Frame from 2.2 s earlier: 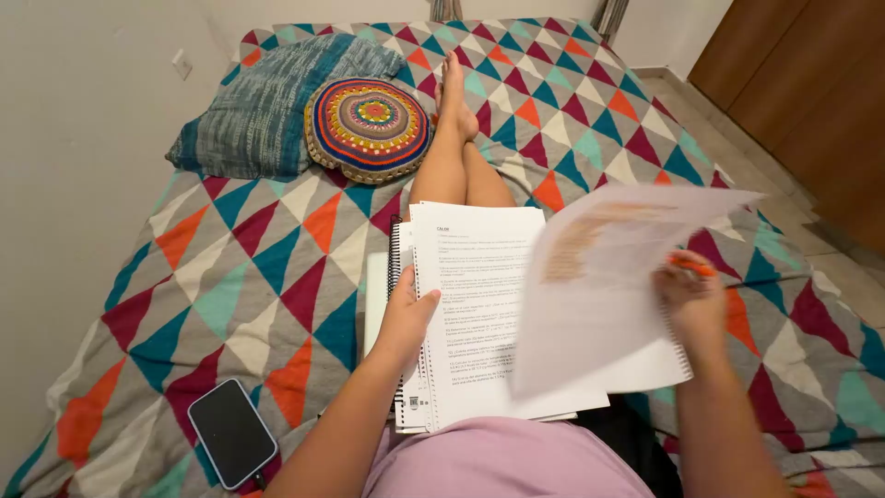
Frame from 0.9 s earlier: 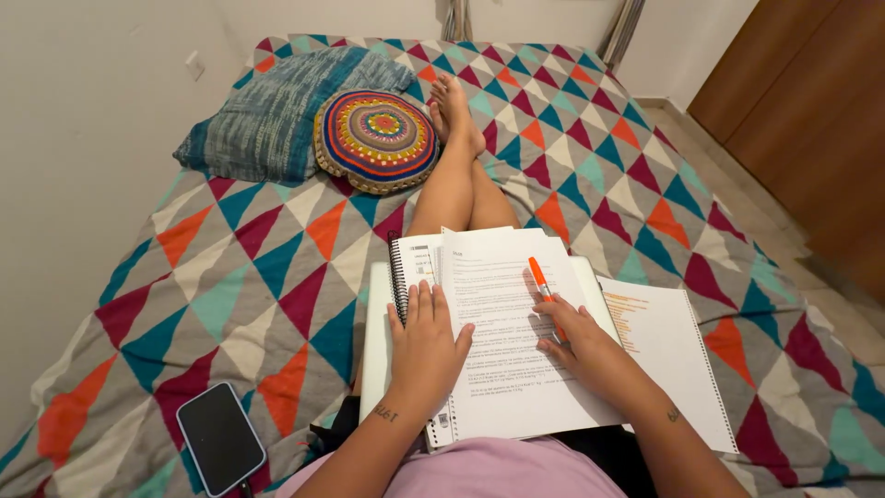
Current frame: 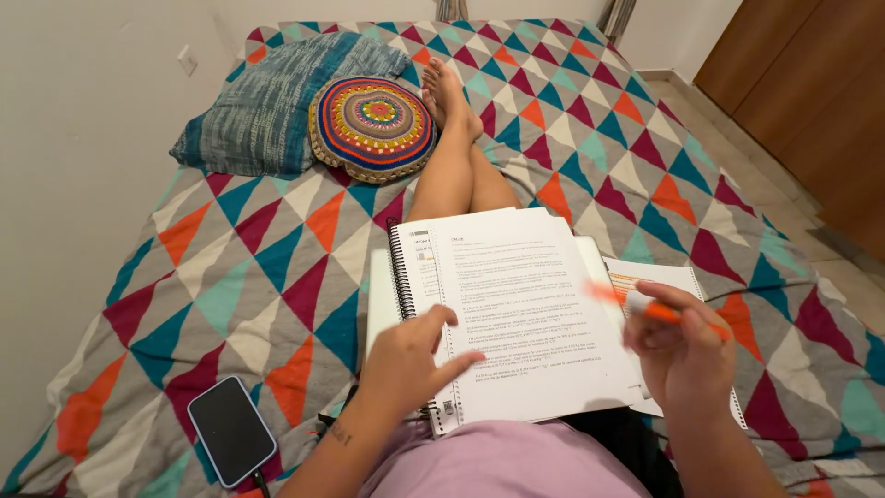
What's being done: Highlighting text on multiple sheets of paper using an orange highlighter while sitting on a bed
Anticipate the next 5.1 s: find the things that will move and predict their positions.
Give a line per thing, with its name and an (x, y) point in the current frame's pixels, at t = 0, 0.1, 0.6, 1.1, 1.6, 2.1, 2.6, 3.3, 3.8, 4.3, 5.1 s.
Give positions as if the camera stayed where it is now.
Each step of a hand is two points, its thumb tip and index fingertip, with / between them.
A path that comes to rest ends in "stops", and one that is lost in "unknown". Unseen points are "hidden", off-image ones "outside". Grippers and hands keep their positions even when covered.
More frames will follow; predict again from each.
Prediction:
orange highlighter: (655, 311) (638, 292) (585, 286) (563, 272) (567, 265) (544, 244) (574, 277) (553, 281) (545, 278) (542, 276) (556, 264)
stack of loose printed sheets: (523, 315) (526, 313) (549, 305) (546, 310) (546, 314) (560, 290) (568, 308) (566, 305) (562, 304) stops
left hand: (481, 358)/(451, 329) (479, 350)/(462, 311) (532, 372)/(509, 304) (515, 349)/(503, 294) (472, 395)/(504, 330) (569, 385)/(546, 304) (512, 376)/(495, 327) (534, 402)/(517, 319) (532, 401)/(511, 324) stops
right hand: (685, 311)/(643, 288) (650, 305)/(627, 280) (559, 274)/(545, 262) (526, 254)/(530, 260) (532, 260)/(536, 259) (509, 251)/(510, 250) (533, 283)/(538, 284) (520, 284)/(522, 288) (516, 290)/(514, 286) (515, 285)/(511, 284) (528, 270)/(526, 267)

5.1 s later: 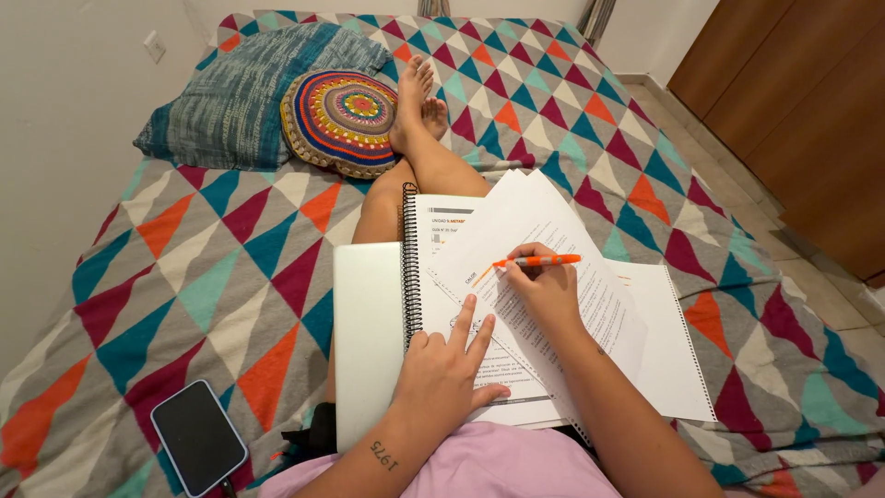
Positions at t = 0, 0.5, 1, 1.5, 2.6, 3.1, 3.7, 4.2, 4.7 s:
orange highlighter: (538, 260) (521, 264) (522, 264) (545, 262) (516, 290) (516, 284) (552, 264) (531, 273) (571, 252)
left hand: (511, 392)/(489, 317) (509, 391)/(489, 316) (509, 391)/(488, 317) (509, 392)/(489, 317) (508, 403)/(492, 338) stops
right hand: (510, 266)/(508, 263) (494, 272)/(494, 267) (496, 272)/(494, 270) (517, 269)/(516, 265) (488, 297)/(491, 292) (490, 292)/(490, 288) (523, 265)/(524, 262) (503, 279)/(503, 276) (541, 252)/(542, 252)

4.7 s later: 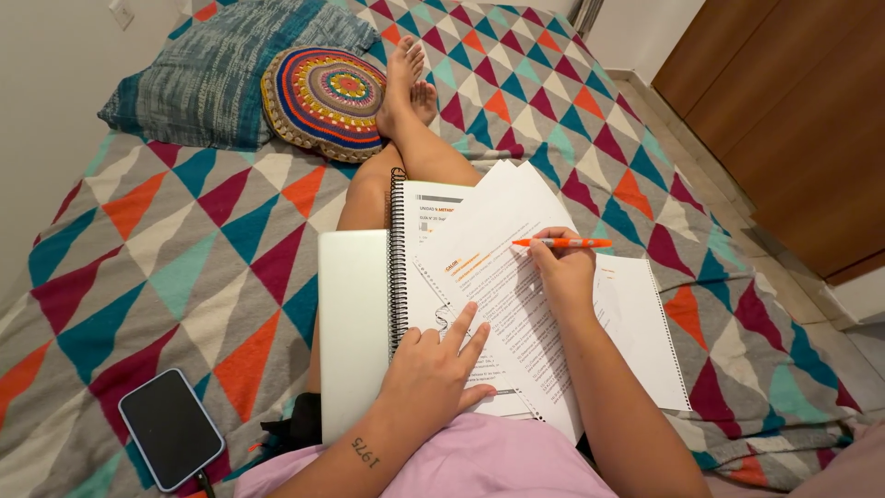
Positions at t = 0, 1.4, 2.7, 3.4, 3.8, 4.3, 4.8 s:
orange highlighter: (563, 242) (558, 233) (520, 273) (529, 270) (533, 269) (535, 266) (526, 269)
right hand: (533, 242)/(534, 242) (529, 234)/(531, 234) (493, 281)/(494, 274) (500, 274)/(501, 270) (505, 274)/(507, 271) (506, 269)/(510, 268) (499, 272)/(501, 270)

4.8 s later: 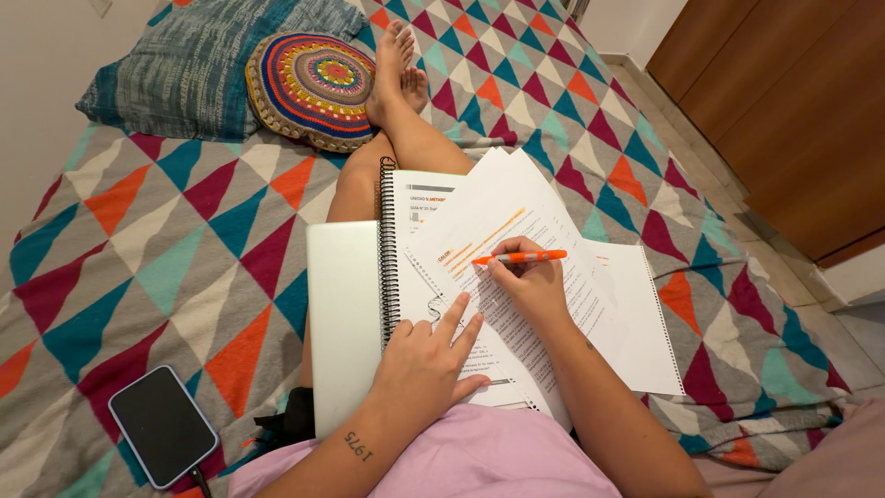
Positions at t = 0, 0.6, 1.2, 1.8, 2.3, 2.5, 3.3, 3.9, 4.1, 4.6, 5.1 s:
orange highlighter: (520, 257) (566, 235) (537, 242) (575, 226) (601, 220) (620, 219) (612, 233) (586, 253) (580, 254) (550, 253) (567, 251)
stack of loose printed sheets: (512, 279) (511, 280) (510, 280) (508, 282) (500, 282) (503, 284) (529, 293) (505, 322) (506, 324) (500, 333) (505, 331)
left hand: (487, 383)/(477, 317) (487, 383)/(476, 317) (486, 382)/(475, 317) (486, 383)/(472, 321) (484, 370)/(456, 311) (480, 362)/(451, 304) (521, 415)/(529, 334) (475, 362)/(486, 351) (464, 381)/(465, 392) (475, 406)/(503, 363) (472, 384)/(502, 371)
right hand: (492, 261)/(494, 259) (539, 234)/(538, 232) (507, 246)/(510, 245) (548, 221)/(549, 222) (572, 214)/(586, 211) (573, 223)/(584, 218) (576, 237)/(588, 229) (564, 242)/(568, 228) (568, 237)/(532, 238) (518, 258)/(520, 256) (533, 257)/(534, 249)

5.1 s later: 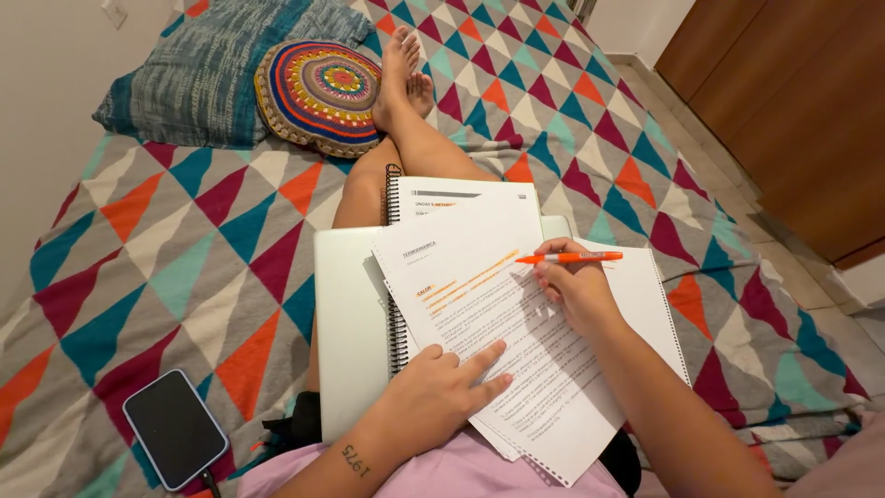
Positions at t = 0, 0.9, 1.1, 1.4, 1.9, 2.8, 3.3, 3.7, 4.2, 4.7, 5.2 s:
orange highlighter: (570, 257) (551, 248) (579, 241) (561, 246) (536, 241) (510, 247) (548, 231) (519, 243) (554, 226) (474, 274) (473, 277)
stack of loose printed sheets: (507, 339) (502, 334) (501, 338) (496, 334) (493, 336) (484, 332) (484, 330) (482, 330) (492, 323) (504, 307) (505, 309)
left hand: (474, 392)/(505, 379) (467, 384)/(499, 372) (464, 384)/(498, 375) (461, 385)/(495, 371) (458, 383)/(486, 361) (466, 386)/(481, 361) (463, 389)/(482, 361) (460, 389)/(482, 360) (467, 377)/(490, 348) (483, 383)/(481, 359) (477, 379)/(460, 337)
right hand: (536, 263)/(537, 255) (520, 252)/(523, 257) (549, 235)/(554, 240) (531, 249)/(530, 246) (508, 252)/(511, 250) (484, 257)/(485, 258) (519, 235)/(519, 234) (490, 254)/(492, 252) (527, 237)/(522, 231) (450, 289)/(451, 285) (448, 289)/(451, 288)

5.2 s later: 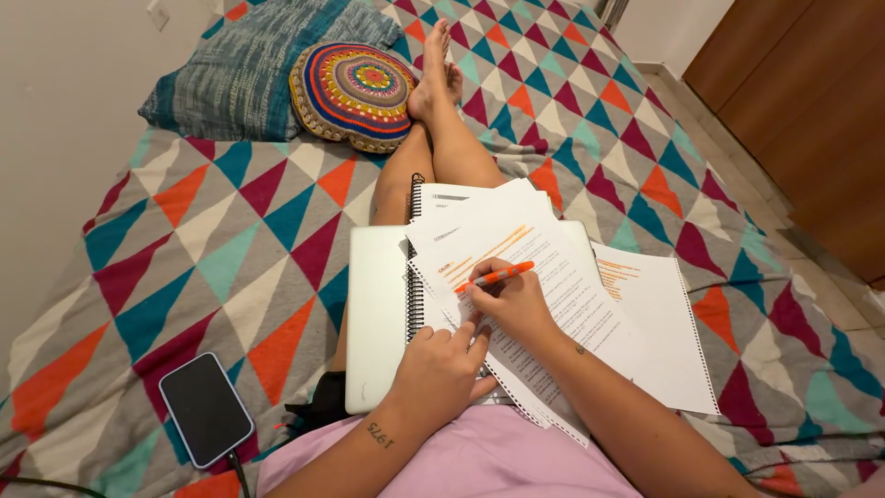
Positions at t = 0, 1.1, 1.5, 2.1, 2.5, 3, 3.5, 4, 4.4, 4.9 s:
orange highlighter: (495, 277) (516, 271) (538, 257) (566, 239) (583, 230) (582, 227) (509, 278) (517, 272) (516, 272) (553, 249)
right hand: (470, 287)/(473, 286) (489, 281)/(491, 280) (511, 265)/(513, 265) (538, 245)/(540, 246) (557, 234)/(556, 233) (555, 230)/(555, 230) (483, 289)/(484, 289) (490, 281)/(492, 279) (489, 280)/(490, 279) (526, 254)/(525, 257)

